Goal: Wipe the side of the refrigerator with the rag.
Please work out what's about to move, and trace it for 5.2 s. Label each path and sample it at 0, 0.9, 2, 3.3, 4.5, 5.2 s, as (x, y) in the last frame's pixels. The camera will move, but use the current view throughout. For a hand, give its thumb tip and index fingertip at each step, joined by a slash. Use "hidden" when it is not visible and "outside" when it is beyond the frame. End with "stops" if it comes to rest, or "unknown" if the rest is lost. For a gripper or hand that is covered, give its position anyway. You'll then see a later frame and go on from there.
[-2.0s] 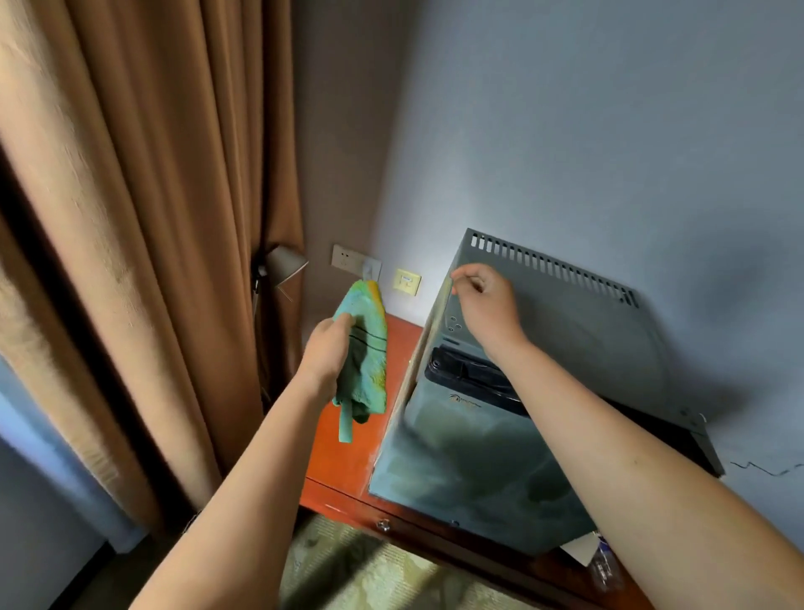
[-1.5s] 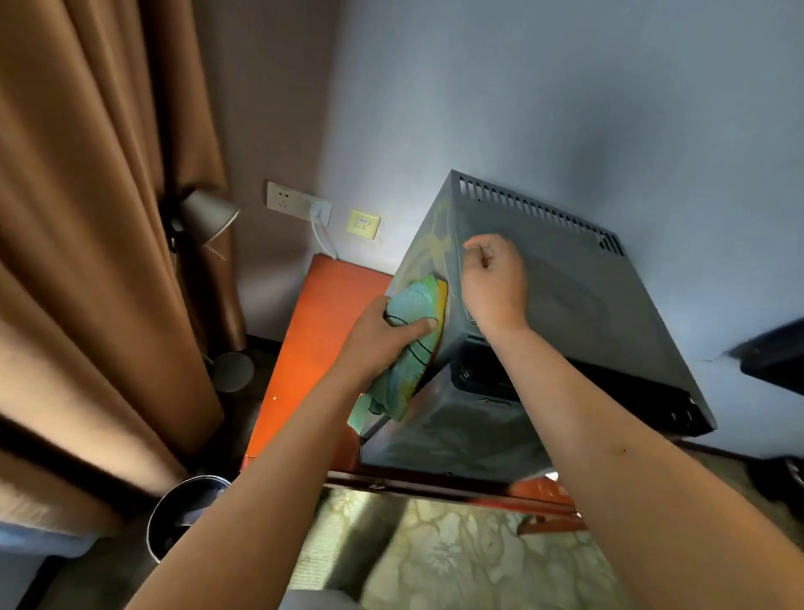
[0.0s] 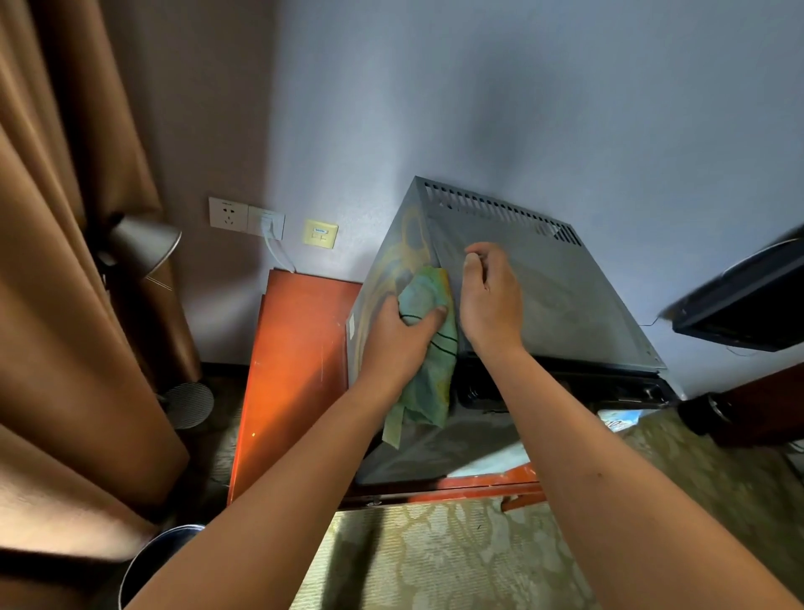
green and yellow rag: (428, 346) (420, 369) (405, 357) (413, 294) (395, 298) (397, 288)
left hand: (441, 306)/(424, 303) (435, 324)/(416, 318) (424, 316)/(399, 320) (423, 260)/(410, 262) (402, 263)/(392, 272) (400, 260)/(397, 263)
right hand: (475, 258)/(466, 256) (492, 253)/(469, 255) (483, 252)/(465, 257) (470, 226)/(452, 226) (461, 227)/(445, 237) (460, 229)/(445, 239)

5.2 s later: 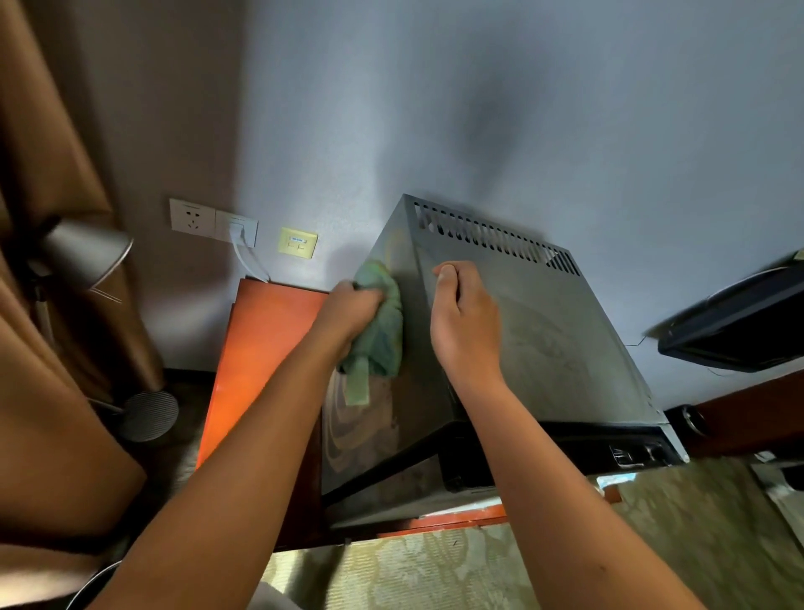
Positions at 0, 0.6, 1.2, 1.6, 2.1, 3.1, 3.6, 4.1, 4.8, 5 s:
green and yellow rag: (378, 325) (375, 311) (399, 258) (371, 302) (365, 303) (365, 275) (367, 289) (365, 268) (352, 295) (366, 263)
left hand: (382, 293)/(379, 295) (390, 279)/(382, 280) (405, 240)/(403, 242) (379, 278)/(374, 282) (370, 279)/(364, 286) (365, 258)/(362, 258) (368, 271)/(363, 270) (362, 254)/(361, 250) (346, 281)/(350, 275) (359, 260)/(357, 249)
right hand: (453, 270)/(435, 279) (448, 268)/(435, 277) (430, 238)/(419, 241) (423, 214)/(406, 214) (426, 201)/(408, 210) (430, 197)/(409, 208) (428, 197)/(409, 213) (425, 199)/(406, 212) (413, 202)/(400, 212) (406, 218)/(398, 210)

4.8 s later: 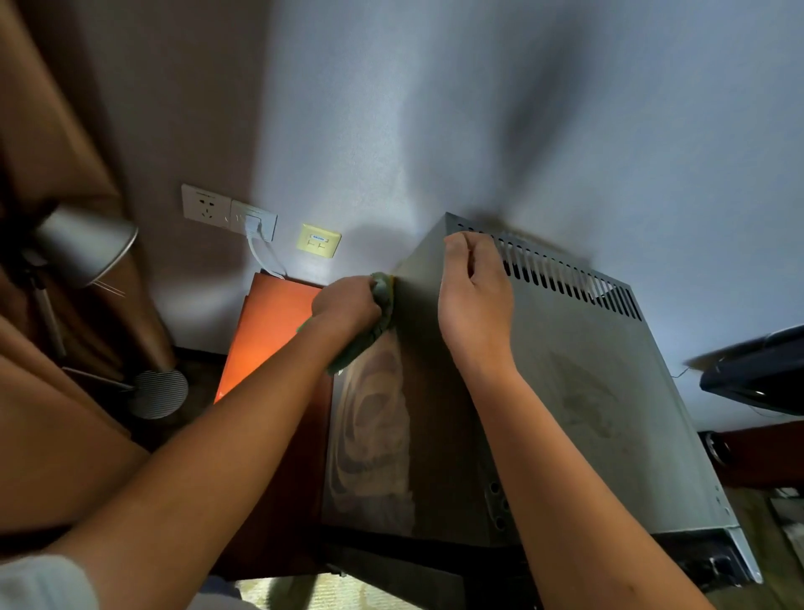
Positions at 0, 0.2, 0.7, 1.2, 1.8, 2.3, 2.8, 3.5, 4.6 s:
green and yellow rag: (373, 318) (393, 286) (389, 307) (363, 359) (373, 362) (384, 362) (382, 376) (369, 408) (383, 418)
left hand: (368, 303)/(374, 295) (386, 282)/(384, 269) (382, 302)/(384, 284) (367, 343)/(369, 326) (372, 351)/(373, 340) (387, 343)/(388, 334) (389, 351)/(394, 332) (384, 374)/(385, 361) (390, 389)/(395, 373)
right hand: (462, 238)/(444, 247) (450, 254)/(441, 244) (449, 255)/(439, 244) (446, 255)/(439, 243) (450, 259)/(442, 245) (449, 261)/(440, 247) (443, 262)/(438, 248) (412, 314)/(399, 307) (410, 338)/(409, 361)

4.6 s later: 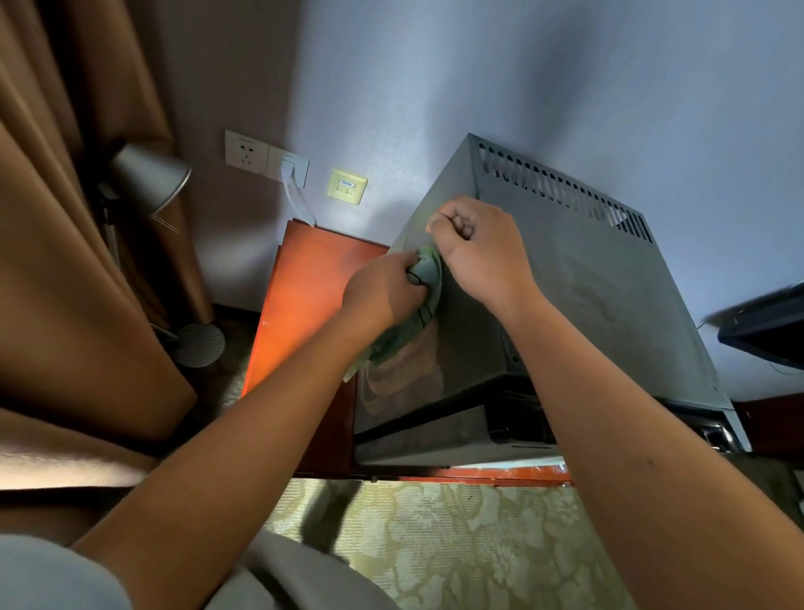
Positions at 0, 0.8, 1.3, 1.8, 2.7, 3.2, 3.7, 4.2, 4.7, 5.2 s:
green and yellow rag: (412, 312) (408, 337) (411, 335) (412, 345) (407, 396) (438, 407) (446, 439) (404, 461) (379, 473) (391, 423)
left hand: (419, 285)/(422, 275) (424, 303)/(423, 293) (427, 302)/(429, 288) (426, 320)/(433, 295) (432, 346)/(435, 326) (447, 382)/(439, 376) (455, 394)/(440, 389) (415, 421)/(402, 414) (380, 449)/(375, 447) (389, 402)/(384, 393)
right hand: (438, 217)/(437, 238) (438, 214)/(448, 241) (434, 217)/(457, 246) (433, 219)/(455, 249) (435, 310)/(443, 334) (443, 303)/(454, 328) (443, 306)/(474, 340) (443, 306)/(464, 334) (439, 306)/(475, 344) (427, 313)/(467, 341)

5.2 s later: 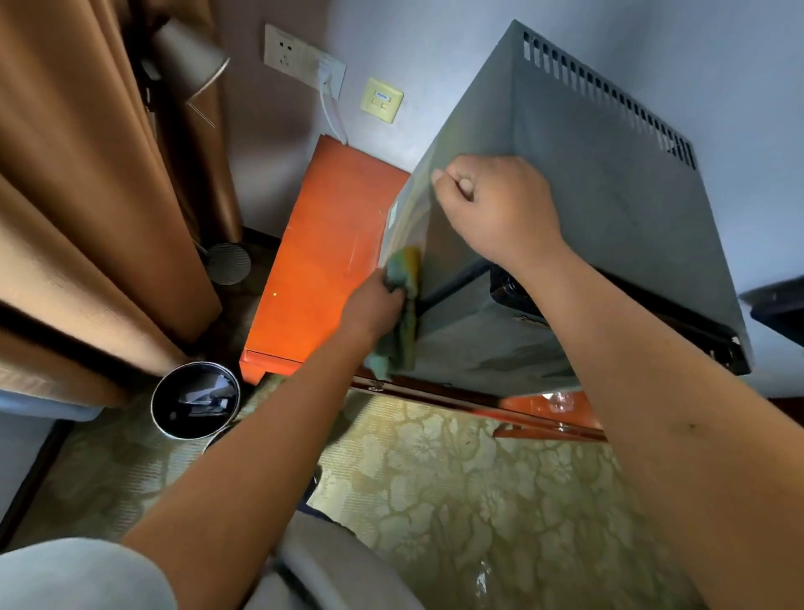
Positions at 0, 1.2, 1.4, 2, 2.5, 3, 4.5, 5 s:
green and yellow rag: (400, 314) (397, 297) (380, 322) (379, 322) (379, 320) (390, 290) (423, 205) (396, 258)
left hand: (399, 292)/(395, 287) (402, 274)/(402, 266) (397, 287)/(389, 295) (395, 286)/(385, 291) (382, 288)/(381, 292) (395, 270)/(395, 263) (427, 189)/(428, 182) (403, 238)/(401, 236)
right hand: (445, 168)/(481, 201) (440, 188)/(450, 204) (440, 189)/(451, 203) (441, 188)/(452, 203) (441, 184)/(449, 200) (440, 183)/(448, 202) (437, 191)/(440, 204) (429, 218)/(438, 216)

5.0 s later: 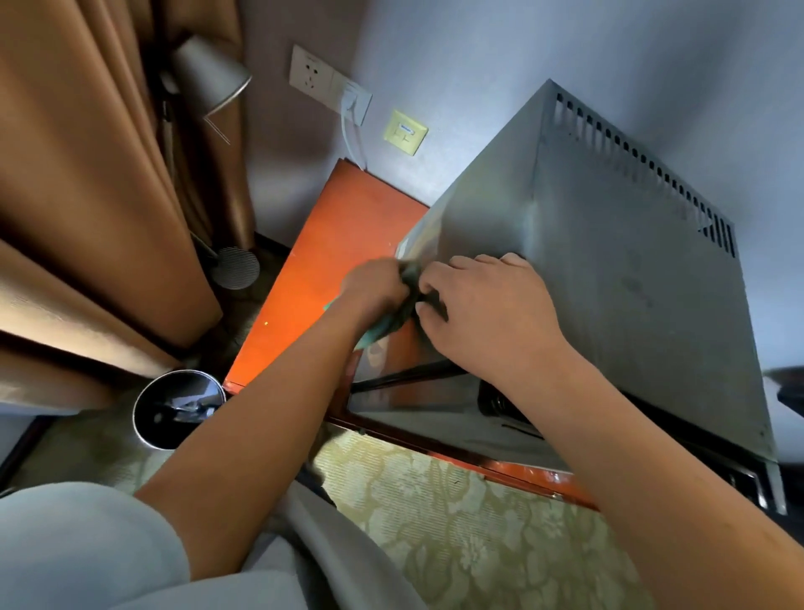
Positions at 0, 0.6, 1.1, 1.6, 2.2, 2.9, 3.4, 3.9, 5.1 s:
green and yellow rag: (393, 311) (382, 289) (375, 296) (361, 318) (397, 258) (397, 263) (420, 212) (412, 228) (413, 210)
left hand: (403, 291)/(401, 288) (414, 262)/(414, 259) (413, 278)/(395, 284) (381, 304)/(373, 320) (404, 265)/(400, 275) (413, 222)/(410, 236) (432, 198)/(434, 205) (410, 231)/(409, 239) (417, 209)/(423, 216)
right hand: (422, 298)/(434, 294) (391, 301)/(400, 279) (361, 311)/(402, 279) (361, 317)/(381, 299) (384, 271)/(401, 265) (404, 229)/(415, 232) (420, 200)/(436, 197) (402, 237)/(417, 234) (411, 220)/(424, 212)

